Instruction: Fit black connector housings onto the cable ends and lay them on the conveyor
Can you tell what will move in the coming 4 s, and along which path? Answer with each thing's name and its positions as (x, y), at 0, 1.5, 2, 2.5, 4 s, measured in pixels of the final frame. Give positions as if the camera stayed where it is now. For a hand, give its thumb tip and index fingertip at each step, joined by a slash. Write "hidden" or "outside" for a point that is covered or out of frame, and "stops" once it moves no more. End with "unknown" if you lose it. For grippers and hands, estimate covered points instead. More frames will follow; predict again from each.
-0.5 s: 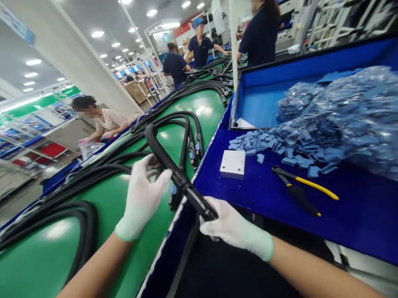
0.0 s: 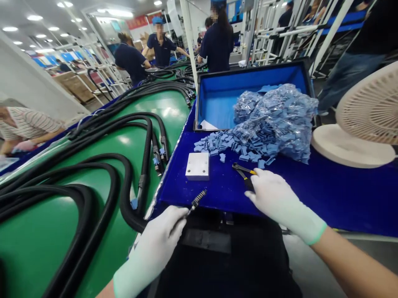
black corrugated hose: (127, 178) (130, 175) (133, 172) (136, 171) (131, 96)
yellow and black pliers: (248, 176) (208, 197) (224, 185) (242, 183) (242, 183)
left hand: (185, 219)/(190, 213) (193, 181)/(196, 171) (195, 174)/(189, 162) (207, 204)/(219, 197) (180, 132)/(177, 130)
right hand: (245, 191)/(250, 188) (207, 206)/(208, 200) (233, 195)/(225, 190) (218, 214)/(213, 182) (230, 161)/(229, 161)

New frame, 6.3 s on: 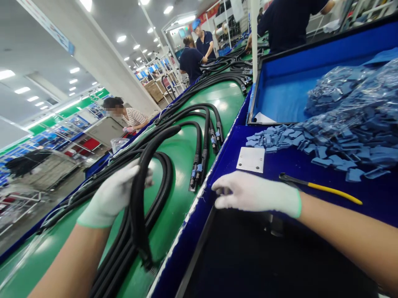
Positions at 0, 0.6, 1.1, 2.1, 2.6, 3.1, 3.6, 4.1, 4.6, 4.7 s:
black corrugated hose: hidden (133, 105) (165, 130) (188, 146) (191, 145) (195, 143) (203, 143) (202, 142) (196, 146) (192, 147)
yellow and black pliers: (308, 187) (308, 187) (308, 187) (258, 185) (255, 188) (256, 184) (262, 186) (305, 185) stops
right hand: (217, 202)/(213, 191) (188, 218)/(190, 184) (220, 213)/(219, 203) (280, 204)/(256, 198) (268, 198)/(253, 197) (270, 198)/(259, 190) (266, 197)/(266, 198) (285, 202)/(283, 183) (274, 220)/(270, 193) (275, 220)/(274, 197)

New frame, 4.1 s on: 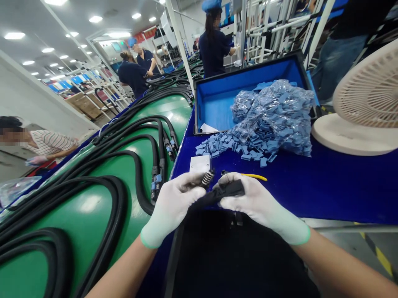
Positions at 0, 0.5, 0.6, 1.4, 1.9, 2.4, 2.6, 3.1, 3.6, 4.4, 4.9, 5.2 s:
black corrugated hose: (138, 167) (132, 173) (128, 175) (113, 136) (148, 109) (148, 109) (148, 110) (144, 111) (131, 109) (146, 157) stops
black corrugated hose: (121, 192) (121, 192) (121, 192) (121, 192) (121, 192) (121, 192) (121, 192) (121, 192) (121, 192) (117, 219) (101, 197) (77, 165)
small blue plastic clip: hidden hidden hidden hidden hidden (210, 160) (192, 160) (191, 160) (186, 163) (138, 229) stops
left hand: (206, 189)/(205, 174) (212, 207)/(221, 197) (212, 211)/(212, 174) (171, 163)/(162, 157) (185, 137)/(181, 136) unknown
right hand: (222, 202)/(221, 185) (217, 222)/(214, 198) (219, 221)/(217, 200) (247, 159)/(245, 157) (235, 161)/(233, 158) (210, 165)/(218, 167) (193, 165)/(203, 164) (193, 166)/(202, 166) (188, 170)/(194, 168) (193, 166)/(192, 167) (188, 174)/(186, 177) (144, 292)/(136, 230)

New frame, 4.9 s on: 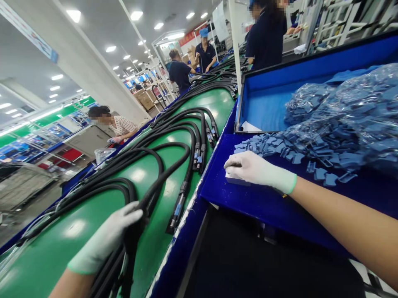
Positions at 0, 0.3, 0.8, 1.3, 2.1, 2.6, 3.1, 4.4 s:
black corrugated hose: (155, 171) (148, 144) (186, 164) (193, 161) (198, 153) (204, 151) (202, 145) (199, 157)
yellow and black pliers: (285, 196) (285, 196) (285, 196) (286, 191) (250, 197) (252, 197) (268, 181) (295, 192)
right hand: (229, 170)/(226, 173) (184, 263)/(179, 207) (242, 263)/(245, 253) (293, 200)/(296, 203) (263, 206)/(248, 204) (254, 200)/(255, 200) (285, 201)/(272, 190) (270, 217)/(267, 192)

